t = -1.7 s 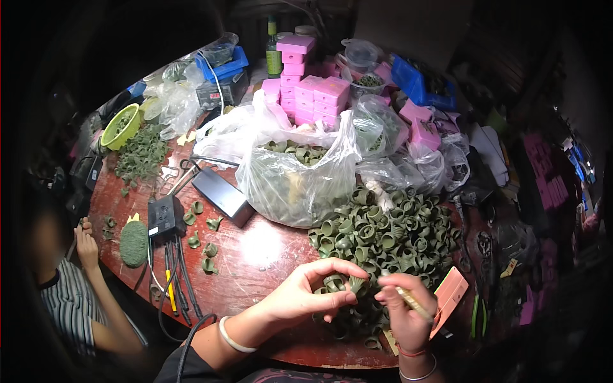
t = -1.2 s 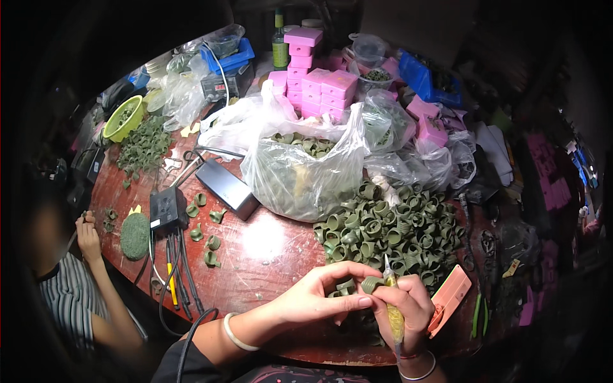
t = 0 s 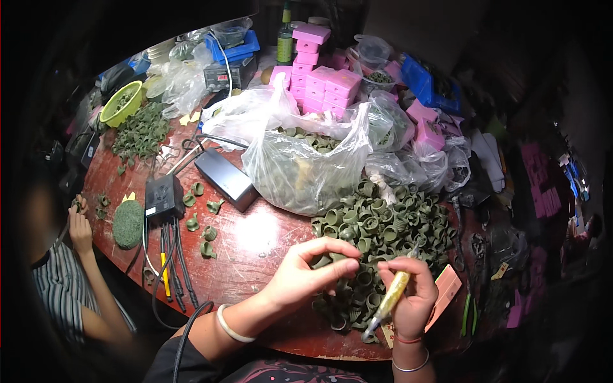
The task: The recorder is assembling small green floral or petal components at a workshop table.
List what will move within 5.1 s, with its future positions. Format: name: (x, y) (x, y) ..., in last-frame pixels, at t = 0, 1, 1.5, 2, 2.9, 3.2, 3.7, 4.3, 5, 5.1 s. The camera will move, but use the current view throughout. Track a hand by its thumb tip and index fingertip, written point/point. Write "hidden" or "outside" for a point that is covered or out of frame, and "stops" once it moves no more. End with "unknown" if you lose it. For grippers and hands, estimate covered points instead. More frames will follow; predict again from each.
yellow-handled carving tool: (392, 297) (413, 303) (416, 302) (419, 299) (395, 298) (387, 304) (422, 297) (424, 287) (422, 300) (422, 299)
green ring piece: (347, 262) (357, 267) (355, 267) (359, 271) (369, 278) (366, 274) (364, 280) (368, 285) (364, 278) (364, 277)
handful of green ring pieces: (333, 260) (331, 262) (332, 263) (336, 266) (338, 269) (337, 270) (337, 273) (339, 277) (335, 269) (336, 269)
left hand: (353, 269)/(354, 256) (353, 281)/(356, 254) (348, 277)/(360, 254) (350, 275)/(362, 260) (360, 284)/(368, 262) (359, 283)/(367, 263) (354, 273)/(371, 269) (357, 280)/(373, 272) (355, 280)/(368, 265) (356, 282)/(368, 266)
right hand: (378, 274)/(389, 265) (375, 292)/(387, 281) (376, 291)/(390, 279) (383, 286)/(394, 276) (364, 289)/(374, 277) (362, 294)/(374, 277) (390, 298)/(394, 283) (405, 293)/(397, 287) (382, 295)/(390, 284) (383, 294)/(391, 284)

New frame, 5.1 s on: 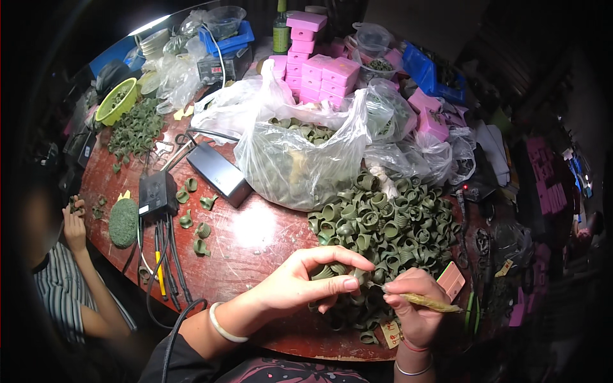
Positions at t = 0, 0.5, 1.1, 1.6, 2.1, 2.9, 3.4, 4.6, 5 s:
yellow-handled carving tool: (424, 302) (424, 301) (429, 290) (433, 280) (415, 298) (410, 307) (368, 298) (424, 296) (416, 305)
handful of green ring pieces: (331, 272) (331, 271) (333, 271) (257, 244) (196, 215) stops
green ring piece: hidden hidden hidden hidden hidden hidden hidden (371, 285) (363, 269)
left hand: (354, 283)/(367, 266) (354, 280)/(366, 264) (352, 275)/(369, 264) (295, 244)/(290, 233) (268, 226)/(267, 215) (348, 284)/(349, 280) (336, 236)/(332, 234) (364, 295)/(375, 272) (357, 286)/(360, 253)
right hand: (383, 296)/(391, 285) (380, 295)/(389, 284) (402, 293)/(399, 285) (418, 281)/(410, 274) (388, 287)/(388, 275) (381, 302)/(381, 287) (355, 281)/(357, 254) (436, 314)/(407, 278) (380, 301)/(394, 285)

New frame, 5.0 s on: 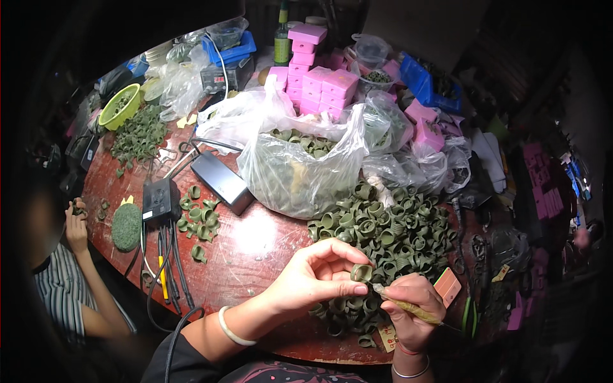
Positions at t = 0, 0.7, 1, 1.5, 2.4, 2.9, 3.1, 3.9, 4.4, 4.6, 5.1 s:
yellow-handled carving tool: (412, 308) (420, 310) (417, 312) (396, 307) (424, 294) (420, 315) (418, 307) (418, 309) (424, 309) (414, 311) (440, 304)
green ring piece: (361, 274) (361, 273) (359, 271) (362, 286) (371, 279) (367, 278) (365, 279) (365, 279) (366, 270) (364, 262) (351, 254)
left hand: (355, 290)/(358, 259) (353, 285)/(363, 259) (353, 284)/(361, 259) (362, 298)/(375, 276) (358, 273)/(378, 268) (357, 265)/(378, 268) (354, 266)/(377, 268) (353, 267)/(378, 265) (350, 268)/(370, 256) (354, 269)/(365, 247) (339, 258)/(344, 244)
right hand: (378, 305)/(391, 290) (387, 297)/(399, 286) (383, 299)/(396, 289) (373, 290)/(379, 277) (393, 294)/(396, 282) (378, 298)/(391, 287) (380, 299)/(391, 287) (381, 303)/(391, 290) (388, 293)/(401, 281) (382, 297)/(392, 282) (414, 277)/(422, 263)

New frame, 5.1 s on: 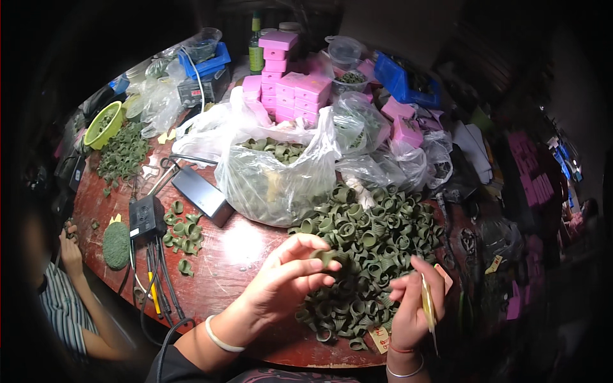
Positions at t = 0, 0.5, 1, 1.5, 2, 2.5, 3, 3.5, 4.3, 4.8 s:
yellow-handled carving tool: (427, 303) (368, 298) (377, 306) (382, 309) (404, 295) (407, 310) (365, 344) (363, 340) (379, 339) (368, 349)
green ring piece: (329, 259) (301, 277) (311, 271) hidden hidden hidden hidden hidden hidden hidden
green ring piece: hidden hidden (354, 273) (329, 271) (345, 275) (340, 277) (326, 265) (331, 272) (315, 279) (321, 250)
left hand: (317, 264)/(321, 250) (310, 249)/(307, 272) (330, 277)/(331, 255) (328, 284)/(332, 257) (338, 286)/(349, 258) (333, 284)/(349, 260) (320, 277)/(322, 247) (326, 287)/(328, 255) (308, 291)/(306, 263) (317, 264)/(318, 237)
right hand: (398, 277)/(404, 262) (370, 281)/(369, 267) (362, 290)/(367, 272) (356, 305)/(361, 281) (373, 295)/(378, 281) (366, 297)/(379, 284) (337, 323)/(349, 306) (335, 314)/(346, 300) (353, 313)/(366, 304) (338, 329)/(351, 316)

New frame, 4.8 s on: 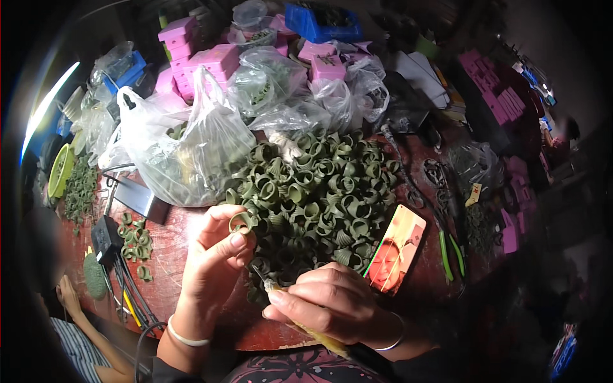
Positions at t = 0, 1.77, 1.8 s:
yellow-handled carving tool: (314, 331) (336, 276) (335, 275)
green ring piece: (243, 223) (267, 238) (265, 237)
left hand: (241, 240)/(238, 210) (255, 246)/(262, 223) (254, 244)/(262, 222)
right hand: (278, 310)/(276, 296) (298, 276)/(302, 256) (296, 277)/(300, 257)

